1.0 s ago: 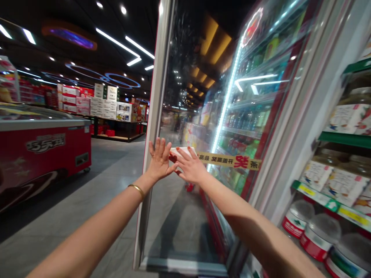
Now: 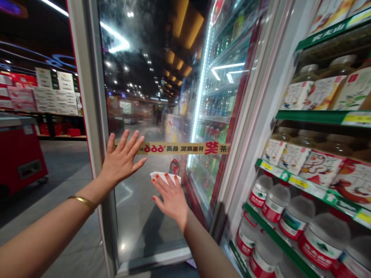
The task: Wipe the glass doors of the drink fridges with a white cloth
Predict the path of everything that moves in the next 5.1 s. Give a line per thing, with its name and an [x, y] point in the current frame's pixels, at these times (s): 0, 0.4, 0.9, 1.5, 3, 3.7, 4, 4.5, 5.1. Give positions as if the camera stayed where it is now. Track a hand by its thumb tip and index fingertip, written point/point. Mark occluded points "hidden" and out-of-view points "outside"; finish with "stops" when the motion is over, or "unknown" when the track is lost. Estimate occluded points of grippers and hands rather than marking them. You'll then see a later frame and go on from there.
white cloth: [165, 179] [174, 175] [156, 190] [164, 196] [174, 207] [184, 189] [188, 181] [190, 166] [194, 146]
glass fridge door with yellow sticker strip: [174, 112] [177, 114] [178, 117] [176, 119] [176, 120] [178, 113] [172, 116] stops
left hand: [146, 158]/[143, 138] [145, 159]/[143, 138] [145, 165]/[142, 146] [141, 186]/[142, 171] [142, 187]/[139, 172] [138, 189]/[134, 174] [140, 188]/[125, 173] [141, 197]/[123, 183] [142, 205]/[120, 189]
right hand: [156, 197]/[153, 180] [165, 186]/[167, 170] [144, 207]/[146, 188] [150, 210]/[151, 193] [165, 216]/[167, 200] unknown

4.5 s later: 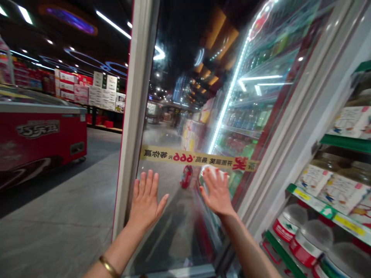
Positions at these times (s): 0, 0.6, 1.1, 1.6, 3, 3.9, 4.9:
white cloth: [213, 174] [223, 155] [238, 165] [241, 165] [215, 130] [227, 97] [266, 124]
left hand: [166, 192]/[157, 175] [166, 200]/[153, 180] [166, 197]/[157, 180] [175, 185]/[169, 166] [193, 169]/[187, 149] [172, 157]/[171, 139] [170, 161]/[171, 143]
right hand: [202, 184]/[200, 169] [200, 171]/[210, 155] [213, 182]/[225, 170] [216, 180]/[231, 169] [209, 148]/[214, 130] [205, 111]/[213, 95] [238, 129]/[252, 114]

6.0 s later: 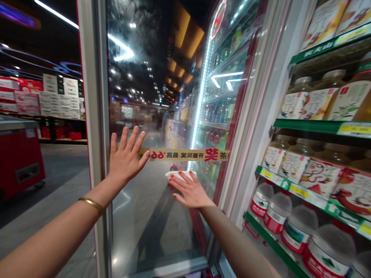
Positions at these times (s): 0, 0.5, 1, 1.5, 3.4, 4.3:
white cloth: [180, 175] [178, 168] [169, 187] [208, 191] [191, 202] [146, 211]
glass fridge door with yellow sticker strip: [177, 120] [177, 123] [176, 124] [179, 125] hidden [173, 126]
left hand: [150, 153]/[145, 133] [146, 155]/[147, 137] [146, 157]/[146, 138] [140, 172]/[141, 153] unknown
right hand: [179, 187]/[174, 173] [173, 181]/[168, 166] [166, 197]/[163, 181] [188, 202]/[193, 187] [184, 213]/[189, 197] [141, 226]/[126, 220]

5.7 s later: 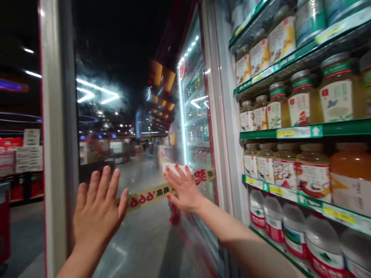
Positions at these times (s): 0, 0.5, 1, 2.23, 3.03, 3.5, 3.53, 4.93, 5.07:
white cloth: [176, 171] [162, 163] [161, 180] [200, 175] [195, 160] [197, 161] [196, 156] [200, 143] [184, 142]
glass fridge door with yellow sticker strip: [155, 151] [156, 152] [158, 151] [159, 159] [166, 153] [164, 154] [164, 154] [160, 172] [159, 169]
left hand: [129, 189]/[119, 169] [130, 188]/[120, 169] [133, 189]/[121, 170] [134, 190]/[124, 168] [133, 185]/[127, 168] unknown
right hand: [177, 181]/[174, 164] [164, 179]/[154, 164] [162, 198]/[151, 185] [188, 199]/[188, 181] [188, 177]/[185, 163] [183, 182]/[183, 167] [183, 178]/[184, 162] [186, 158]/[191, 143] [171, 155]/[175, 138]

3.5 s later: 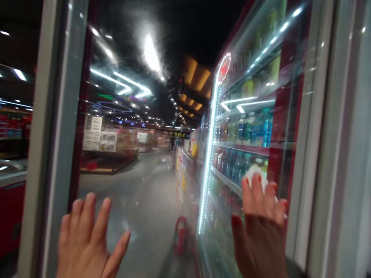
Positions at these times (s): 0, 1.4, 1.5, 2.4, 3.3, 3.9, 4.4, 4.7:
white cloth: [257, 181] [270, 152] [232, 146] [210, 103] [256, 151] [269, 173] [234, 167] [196, 155]
glass fridge door with yellow sticker strip: [187, 161] [176, 200] [175, 193] [175, 200] [170, 187] [174, 186] [174, 188] [177, 187]
left hand: [133, 238]/[121, 206] [155, 178]/[140, 143] [154, 178]/[139, 144] [154, 136]/[146, 100] [159, 169]/[150, 135] stops
right hand: [220, 222]/[230, 191] [230, 177]/[248, 151] [201, 166]/[214, 135] [183, 137]/[183, 109] [240, 172]/[254, 144] [237, 192]/[256, 170] [218, 187]/[230, 160] [190, 182]/[199, 156]

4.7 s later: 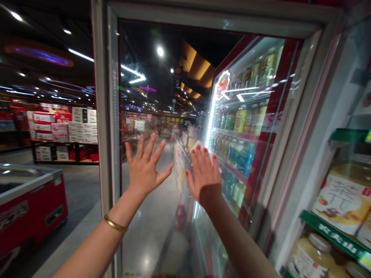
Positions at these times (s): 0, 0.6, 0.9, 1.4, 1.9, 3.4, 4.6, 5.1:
white cloth: [201, 152] [224, 161] [174, 162] [158, 178] [150, 186] [237, 172] [260, 195] [263, 175]
glass fridge door with yellow sticker strip: [188, 176] [190, 177] [193, 176] [184, 182] [177, 185] [194, 177] hidden hidden
left hand: [171, 164]/[166, 142] [160, 178]/[159, 162] [154, 181]/[143, 163] [137, 193]/[121, 174] [125, 211]/[113, 179] [149, 191]/[133, 171] unknown
right hand: [197, 172]/[204, 153] [203, 177]/[214, 160] [174, 180]/[173, 161] [152, 189]/[145, 171] [141, 196]/[132, 180] [208, 189]/[228, 175] [230, 207]/[250, 191] [227, 196]/[251, 180]

